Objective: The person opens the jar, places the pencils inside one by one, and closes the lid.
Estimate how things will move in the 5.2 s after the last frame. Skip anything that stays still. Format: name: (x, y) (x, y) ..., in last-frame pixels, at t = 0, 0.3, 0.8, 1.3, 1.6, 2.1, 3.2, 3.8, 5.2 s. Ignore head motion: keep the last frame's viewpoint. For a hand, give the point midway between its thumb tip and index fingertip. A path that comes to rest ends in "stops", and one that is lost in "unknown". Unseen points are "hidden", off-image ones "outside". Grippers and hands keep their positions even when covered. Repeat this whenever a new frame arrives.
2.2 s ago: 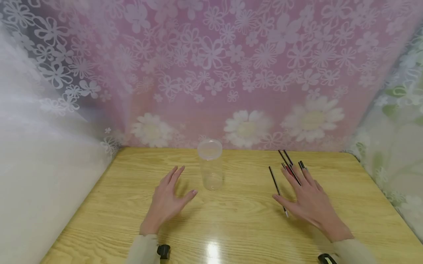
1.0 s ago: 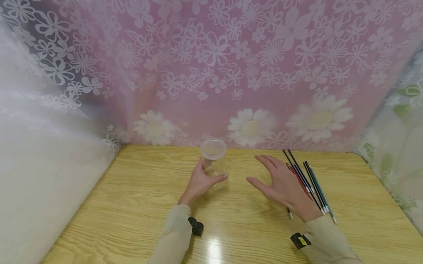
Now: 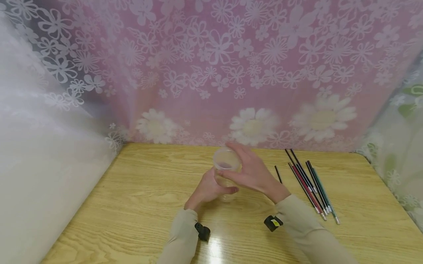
right hand: (226, 157) (223, 157) (222, 161) (229, 160) (231, 157) (233, 160) (235, 157) stops

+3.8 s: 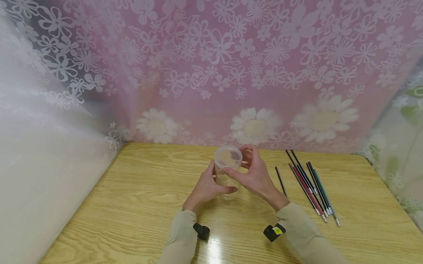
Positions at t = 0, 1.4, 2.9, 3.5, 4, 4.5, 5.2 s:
round translucent lid: (228, 157) (229, 157) (228, 157) (228, 157) (229, 155) (234, 157) (241, 164)
right hand: (236, 159) (236, 159) (236, 159) (234, 160) (235, 159) (241, 164) (246, 171)

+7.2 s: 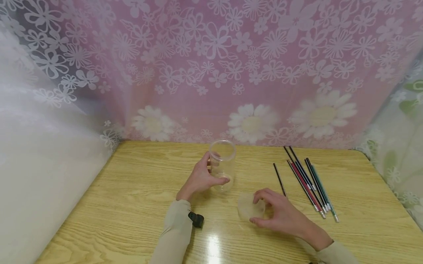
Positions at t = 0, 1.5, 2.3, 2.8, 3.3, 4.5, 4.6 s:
black striped pencil: (282, 188) (282, 188) (282, 188) (283, 189) (284, 187) (282, 151) (282, 147)
right hand: (257, 211) (268, 190) (278, 170) (278, 167) (279, 164) (293, 130) (295, 126)

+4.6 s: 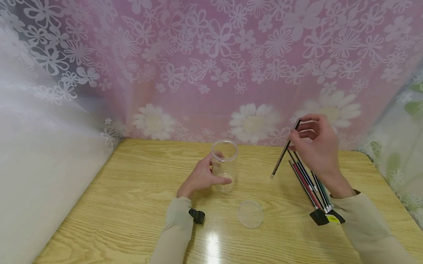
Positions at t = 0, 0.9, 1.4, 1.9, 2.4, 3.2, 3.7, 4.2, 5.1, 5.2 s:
black striped pencil: (286, 148) (283, 120) (262, 123) (250, 127) (240, 137) (233, 157) (232, 165) (230, 170) (223, 164) (223, 164)
right hand: (299, 127) (308, 102) (283, 103) (266, 109) (250, 118) (239, 138) (236, 148) (236, 154) (228, 152) (234, 148)

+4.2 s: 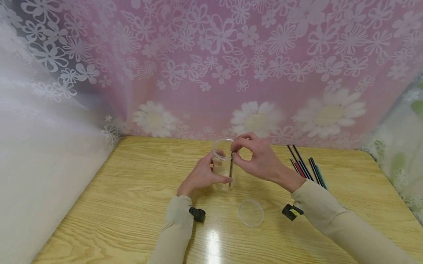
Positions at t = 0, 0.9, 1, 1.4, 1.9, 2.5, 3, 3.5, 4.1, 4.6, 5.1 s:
black striped pencil: (231, 169) (223, 164) stops
teal pencil: (326, 192) (326, 192) (326, 192) (326, 192) (326, 192) (326, 192) (329, 195) (332, 195) (323, 181) (317, 168) (313, 153)
right hand: (237, 154) (229, 151) (235, 147) (276, 137) (304, 143) (325, 167) (327, 174) (330, 171) (329, 153) (334, 146) (339, 136)

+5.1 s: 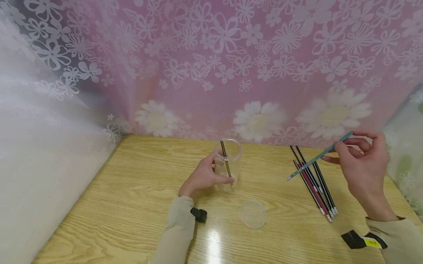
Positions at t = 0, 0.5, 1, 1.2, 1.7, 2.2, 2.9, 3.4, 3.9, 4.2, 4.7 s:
teal pencil: (321, 155) (310, 142) (301, 131) (294, 129) (278, 126) (262, 130) (248, 135) (241, 139) (233, 150) (231, 155) (229, 161)
right hand: (345, 138) (339, 125) (334, 116) (329, 113) (311, 110) (288, 116) (270, 119) (258, 121) (246, 128) (242, 133) (236, 144)

